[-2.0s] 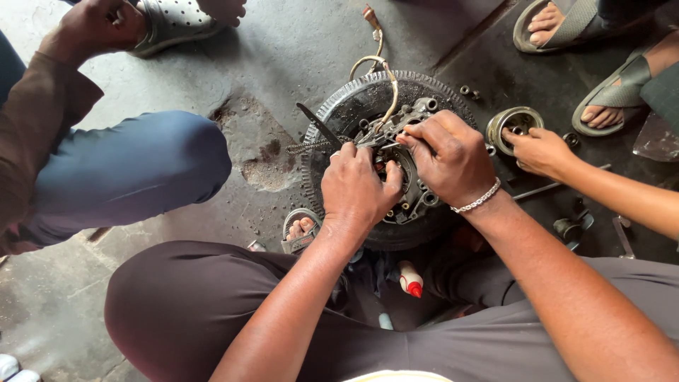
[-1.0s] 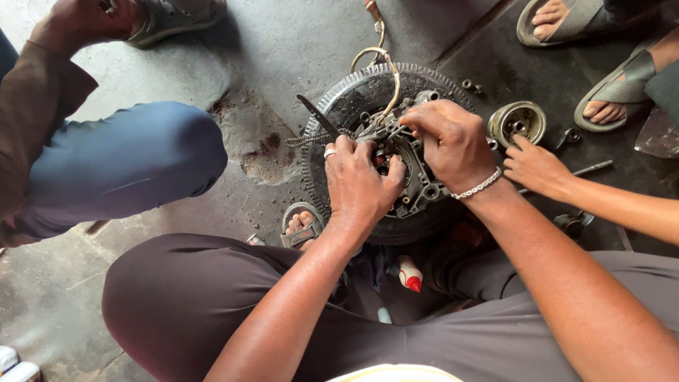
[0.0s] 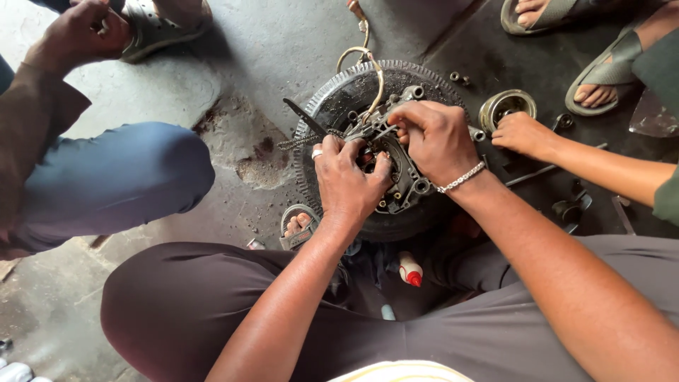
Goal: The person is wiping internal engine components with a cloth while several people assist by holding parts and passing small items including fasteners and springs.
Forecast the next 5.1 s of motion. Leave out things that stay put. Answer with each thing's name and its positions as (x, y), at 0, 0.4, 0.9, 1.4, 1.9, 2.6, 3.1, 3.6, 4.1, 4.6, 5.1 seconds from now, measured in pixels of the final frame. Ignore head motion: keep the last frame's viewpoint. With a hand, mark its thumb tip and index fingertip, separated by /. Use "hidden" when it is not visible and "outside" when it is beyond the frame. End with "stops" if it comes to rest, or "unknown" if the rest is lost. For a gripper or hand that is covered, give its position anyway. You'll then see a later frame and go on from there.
small metal hex key: (387, 131) (385, 129) (382, 132) (383, 137) (386, 136) (384, 137) (381, 138) (370, 141) (363, 142) hidden hidden
left hand: (383, 156)/(363, 146) (383, 155)/(362, 143) (382, 155)/(361, 144) (382, 158)/(359, 141) (382, 158)/(359, 141) (379, 157)/(358, 139) (379, 156)/(357, 139) (368, 148)/(354, 137) (367, 149)/(356, 139) (359, 159)/(360, 138) (362, 160)/(358, 137)
right hand: (406, 118)/(394, 116) (413, 122)/(400, 125) (410, 128)/(399, 129) (409, 134)/(400, 135) (410, 131)/(402, 135) (406, 128)/(399, 131) (405, 132)/(397, 133) (395, 143)/(391, 141) (383, 154)/(368, 146) (382, 149)/(373, 143) (374, 153)/(364, 148)

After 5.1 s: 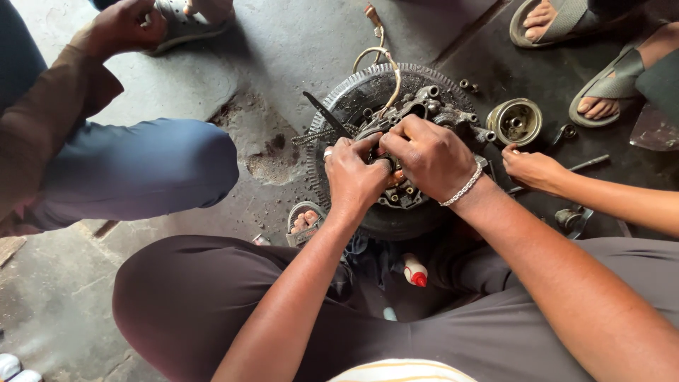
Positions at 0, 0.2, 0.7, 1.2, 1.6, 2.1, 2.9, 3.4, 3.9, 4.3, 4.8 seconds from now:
small metal hex key: hidden hidden hidden hidden hidden hidden (399, 143) (382, 155) (438, 64) (441, 64) (445, 64)
left hand: (381, 157)/(378, 134) (381, 152)/(377, 133) (382, 152)/(382, 140) (388, 168)/(388, 141) (390, 157)/(385, 145) (392, 162)/(397, 149) (358, 137)/(356, 125) (359, 140)/(359, 129) (383, 121)/(384, 109) (437, 108)/(428, 90) (423, 111)/(426, 88)
right hand: (396, 148)/(387, 142) (389, 145)/(382, 141) (382, 143)/(390, 131) (385, 167)/(379, 149) (383, 132)/(387, 127) (397, 155)/(409, 152) (394, 150)/(403, 132) (386, 149)/(373, 127) (445, 46)/(441, 61) (458, 49)/(462, 60) (468, 71)/(455, 60)

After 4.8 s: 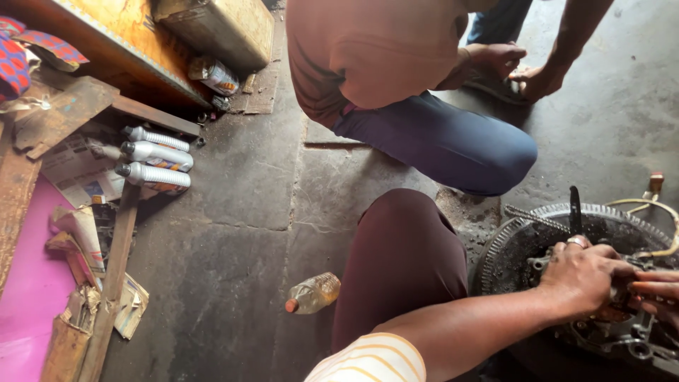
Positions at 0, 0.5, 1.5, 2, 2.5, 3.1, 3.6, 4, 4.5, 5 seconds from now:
small metal hex key: (629, 271) (644, 275) (612, 269) (629, 276) (646, 284) (665, 284) (615, 282) (613, 280) (611, 283) (609, 285)
left hand: (618, 283)/(637, 271) (614, 283)/(631, 265) (603, 290)/(595, 259) (574, 312)/(577, 269) (570, 317)/(580, 270) (572, 316)/(580, 265) (586, 275)/(582, 257) (555, 248)/(559, 243) stops
right hand: (643, 295)/(640, 277) (671, 260)/(662, 257) (623, 300)/(617, 271) (630, 260)/(637, 264) (633, 286)/(649, 279) (650, 296)/(658, 270) (655, 275)/(663, 271) (615, 287)/(625, 286) (611, 294)/(611, 274) (644, 265)/(634, 263)

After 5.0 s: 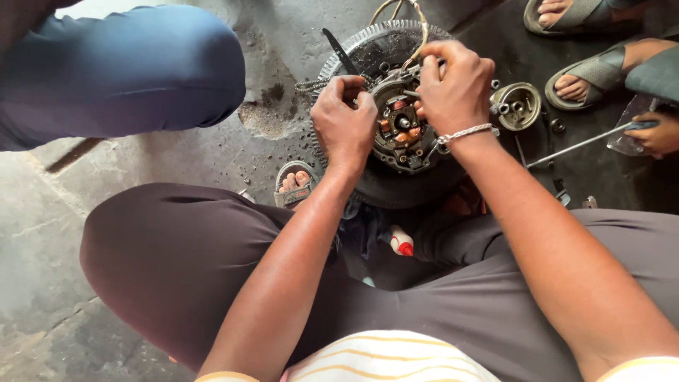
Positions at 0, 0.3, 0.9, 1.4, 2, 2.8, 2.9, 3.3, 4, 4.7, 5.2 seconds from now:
small metal hex key: (412, 94) (414, 91) hidden hidden hidden hidden hidden hidden hidden (365, 105) (362, 103)
left hand: (358, 94)/(359, 85) (359, 90)/(360, 79) (360, 92)/(360, 83) (373, 114)/(372, 90) (397, 165)/(396, 83) (394, 166)/(382, 84) (397, 166)/(380, 83) (396, 167)/(380, 89) (401, 115)/(404, 85) (373, 118)/(368, 116) (374, 115)/(366, 114)
right hand: (424, 53)/(418, 55) (416, 101)/(423, 86) (415, 117)/(405, 94) (419, 122)/(397, 114) (414, 82)/(412, 89) (418, 88)/(411, 83) (419, 82)/(408, 81) (399, 88)/(404, 85) (405, 124)/(412, 104) (468, 159)/(476, 123) (475, 174)/(477, 136)

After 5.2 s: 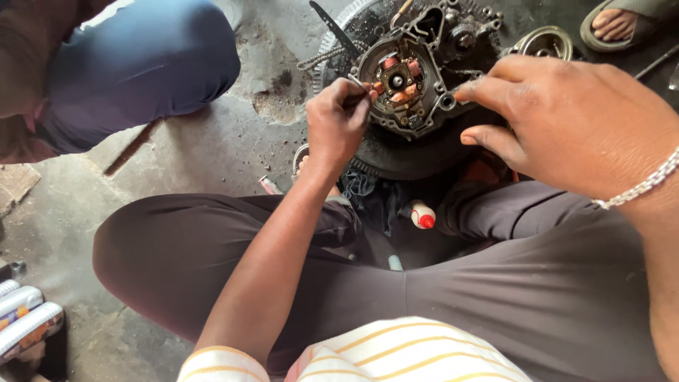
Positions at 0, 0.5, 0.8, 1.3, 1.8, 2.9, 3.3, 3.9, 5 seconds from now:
left hand: (371, 91)/(364, 92) (372, 92)/(361, 95) (372, 95)/(368, 91) (366, 102)/(378, 84) (373, 107)/(370, 53) (375, 103)/(341, 31) (379, 108)/(345, 32) (373, 103)/(358, 46) (373, 96)/(365, 73)
right hand: (469, 140)/(471, 96) (470, 146)/(469, 103) (468, 149)/(466, 109) (404, 109)/(381, 100) (371, 106)/(380, 99) (373, 106)/(389, 94) (378, 123)/(375, 111) (370, 106)/(385, 96) (382, 99)/(386, 91)

